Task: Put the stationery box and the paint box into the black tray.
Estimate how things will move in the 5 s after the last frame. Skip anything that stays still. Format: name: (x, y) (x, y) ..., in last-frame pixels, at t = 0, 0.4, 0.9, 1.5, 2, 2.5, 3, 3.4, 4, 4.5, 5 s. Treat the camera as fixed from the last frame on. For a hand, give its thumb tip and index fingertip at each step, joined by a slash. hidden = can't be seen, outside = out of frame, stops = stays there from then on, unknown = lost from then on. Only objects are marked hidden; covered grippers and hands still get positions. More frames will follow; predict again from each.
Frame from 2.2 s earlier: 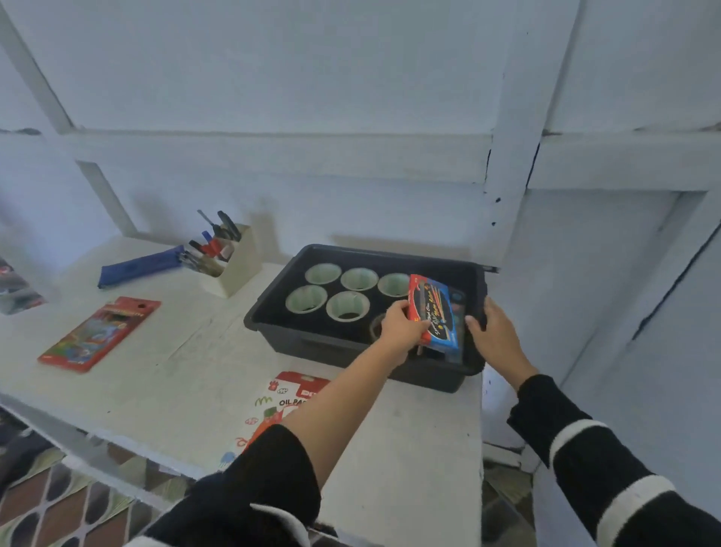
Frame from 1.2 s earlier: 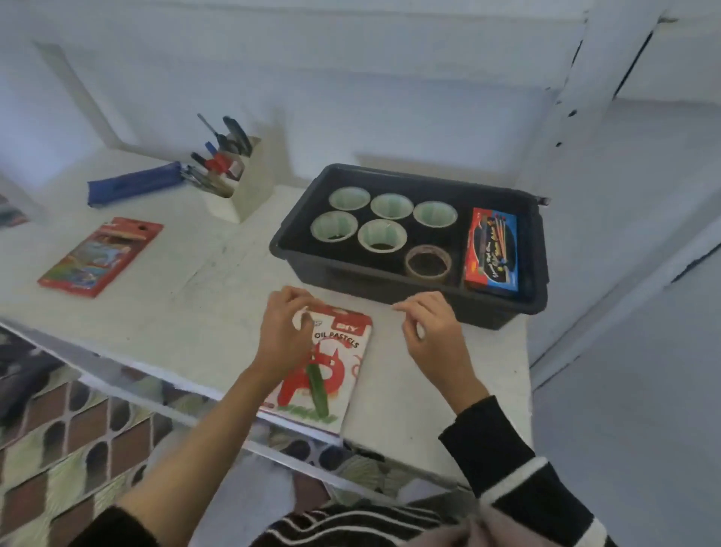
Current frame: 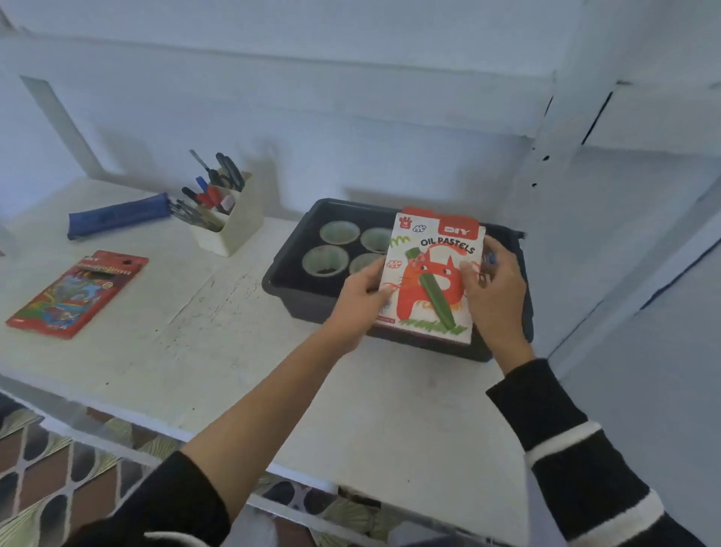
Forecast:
white and red oil pastels box: (431, 275) (469, 276) (481, 275) (481, 275) (481, 275) (481, 275) (481, 275) (481, 275) hidden hidden hidden
red color pencil box: (79, 293) (79, 293) (79, 293) (79, 293) (102, 293) (126, 306) (233, 248) (434, 267) (471, 273) (482, 259) (482, 259)
left hand: (395, 284)/(399, 256) (447, 279)/(453, 279) (395, 262)/(411, 249) (70, 314)/(82, 304) (85, 299)/(58, 291) (124, 312)/(86, 308) (204, 251)/(190, 242) (411, 261)/(398, 245) (462, 273)/(447, 265) (347, 244)/(357, 234) (173, 246)/(178, 234)
right hand: (462, 258)/(479, 236) (473, 290)/(474, 265) (428, 266)/(426, 252) (170, 312)/(158, 302) (165, 312)/(157, 299) (149, 315)/(162, 294) (250, 250)/(259, 237) (457, 262)/(463, 255) (467, 285)/(474, 270) (394, 264)/(393, 242) (208, 264)/(231, 236)

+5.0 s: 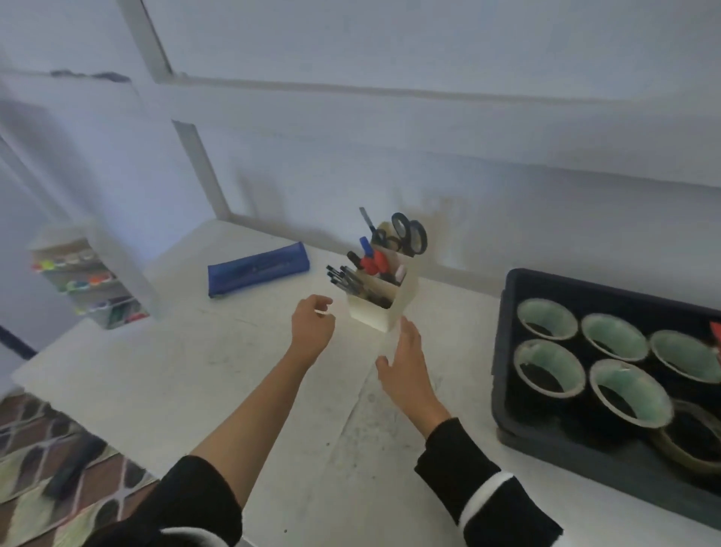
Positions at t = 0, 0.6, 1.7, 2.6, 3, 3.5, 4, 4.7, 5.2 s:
cream pen holder with pens and scissors: (383, 284) (394, 290) (449, 313) stops
blue pencil case: (258, 270) (258, 270) (258, 270) (260, 277) (264, 262) (534, 318) (638, 452) (642, 480) hidden
left hand: (327, 319)/(331, 303) (379, 319)/(373, 318) (312, 321)/(321, 303) (217, 300)/(218, 282) (211, 255)/(211, 254) (441, 279)/(444, 273) (542, 409)/(536, 399) (344, 357)/(365, 356) (51, 323)/(61, 308)
right hand: (379, 353)/(403, 315) (382, 338)/(415, 306) (375, 361)/(371, 346) (309, 289)/(306, 276) (317, 248)/(314, 243) (694, 325)/(681, 308) outside (463, 372)/(452, 366) (175, 323)/(162, 324)

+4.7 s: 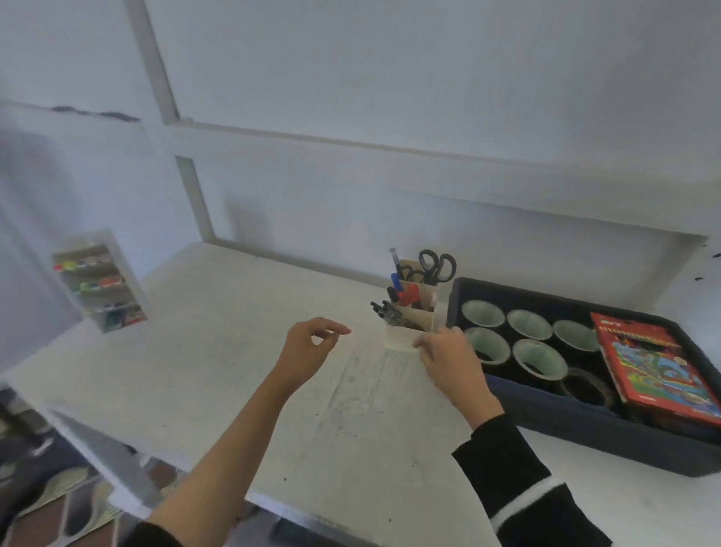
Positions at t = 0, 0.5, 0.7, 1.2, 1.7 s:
white tiered marker rack: (99, 282) (99, 282) (99, 282) (122, 279) (296, 274)
left hand: (332, 334)/(349, 331) (71, 314)/(84, 300) (30, 293)/(39, 284) (75, 255)/(106, 259) (259, 246)/(284, 254)
right hand: (421, 340)/(413, 339) (186, 315)/(174, 316) (131, 302)/(138, 283) (105, 274)/(105, 242) (280, 279)/(299, 249)

